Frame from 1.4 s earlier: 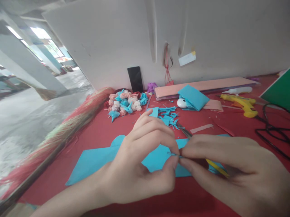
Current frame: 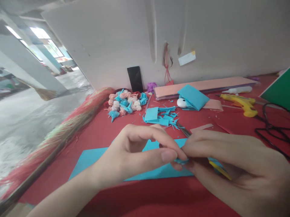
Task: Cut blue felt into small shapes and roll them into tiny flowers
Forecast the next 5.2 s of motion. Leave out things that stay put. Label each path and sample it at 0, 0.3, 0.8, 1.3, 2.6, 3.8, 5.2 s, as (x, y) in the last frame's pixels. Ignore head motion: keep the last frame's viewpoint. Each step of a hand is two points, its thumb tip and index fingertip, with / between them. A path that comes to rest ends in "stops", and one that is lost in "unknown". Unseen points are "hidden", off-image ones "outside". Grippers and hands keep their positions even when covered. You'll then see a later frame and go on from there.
small rolled blue felt flower: (182, 161) (182, 161) (182, 161) (180, 157) (179, 159) hidden (179, 148)
left hand: (178, 157)/(195, 164) (177, 156)/(193, 166) (178, 154)/(192, 162) (173, 152)/(188, 160) (175, 161)/(185, 163) (173, 152)/(182, 169) (171, 146)/(182, 136)
right hand: (190, 153)/(183, 164) (191, 154)/(181, 164) (186, 158)/(183, 170) (185, 156)/(186, 174) (181, 159)/(187, 179) (181, 158)/(203, 186) (182, 147)/(181, 170)

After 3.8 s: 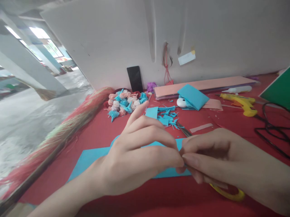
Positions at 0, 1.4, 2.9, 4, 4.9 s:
small rolled blue felt flower: hidden (179, 147) (171, 175) (170, 172) (170, 173)
left hand: (172, 151)/(181, 168) (170, 145)/(181, 136) (127, 145)/(132, 140) (132, 143)/(133, 143) (132, 144)/(132, 145)
right hand: (180, 157)/(202, 185) (181, 146)/(181, 170) (170, 172)/(172, 178) (170, 173)/(174, 178) (169, 172)/(172, 179)

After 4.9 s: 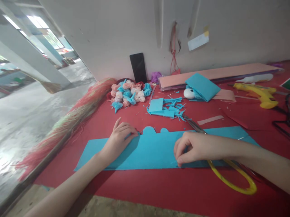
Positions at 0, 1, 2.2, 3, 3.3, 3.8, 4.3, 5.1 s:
small rolled blue felt flower: (178, 165) (178, 163) (176, 164) (178, 164) (177, 165) (179, 165) (207, 149) hidden
small blue felt petal: hidden hidden hidden hidden (138, 134) (137, 134) (159, 134) hidden
left hand: (136, 134)/(137, 136) (134, 135)/(139, 134) (135, 136)/(138, 135) (135, 136)/(139, 135) (136, 135)/(138, 136) (130, 130)/(132, 131) (146, 144)/(165, 155) unknown
right hand: (178, 163)/(180, 171) (177, 163)/(182, 169) (176, 163)/(179, 169) (177, 163)/(180, 169) (178, 164)/(179, 170) (179, 164)/(180, 171) (210, 154)/(225, 178) unknown

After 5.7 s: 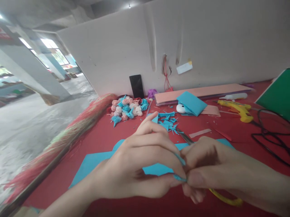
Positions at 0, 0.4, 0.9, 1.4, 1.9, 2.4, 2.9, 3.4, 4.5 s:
small rolled blue felt flower: (180, 178) (189, 162) (178, 160) (171, 159) (173, 157) (178, 159) (182, 151) (190, 146) (185, 141)
small blue felt petal: (180, 159) (179, 154) (178, 148) (172, 145) (171, 145) (174, 148) (169, 145) (169, 146) (169, 150)
left hand: (180, 177)/(183, 179) (166, 149)/(189, 144) (172, 148)/(178, 150) (169, 143)/(169, 143) (165, 143)/(169, 142) (171, 156)/(176, 149) (164, 147)/(166, 150) (166, 146)/(161, 155) (169, 152)/(168, 168)
right hand: (178, 180)/(186, 204) (185, 171)/(173, 174) unknown

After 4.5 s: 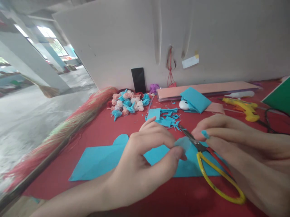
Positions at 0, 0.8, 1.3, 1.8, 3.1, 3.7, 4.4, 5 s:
small rolled blue felt flower: (205, 134) (198, 151) (192, 160) (196, 155) (188, 154) (193, 155) (192, 158) (193, 169)
small blue felt petal: (182, 145) (186, 147) (187, 156) (190, 152) (192, 151) hidden hidden hidden
left hand: (182, 147)/(182, 165) (181, 149)/(184, 152) (181, 159)/(186, 167) (191, 158)/(204, 163) (186, 154)/(196, 161) (191, 160)/(197, 165) (190, 160)/(194, 168) (193, 163)/(199, 170)
right hand: (199, 139)/(199, 144) (207, 156)/(195, 164) (211, 165)/(198, 172) unknown

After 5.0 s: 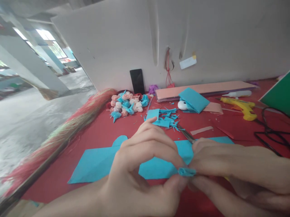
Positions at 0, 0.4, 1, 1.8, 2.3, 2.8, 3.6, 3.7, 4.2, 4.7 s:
small rolled blue felt flower: (186, 172) (188, 172) (186, 165) (188, 167) (188, 165) (187, 166) hidden hidden (187, 158) (182, 161)
left hand: (186, 166)/(191, 173) (182, 166)/(195, 177) (175, 163)/(190, 161) unknown
right hand: (181, 169)/(188, 181) (185, 169)/(193, 185) (193, 160)/(194, 178) (190, 168)/(191, 198) (178, 177)/(178, 183) (184, 174)/(173, 185) unknown

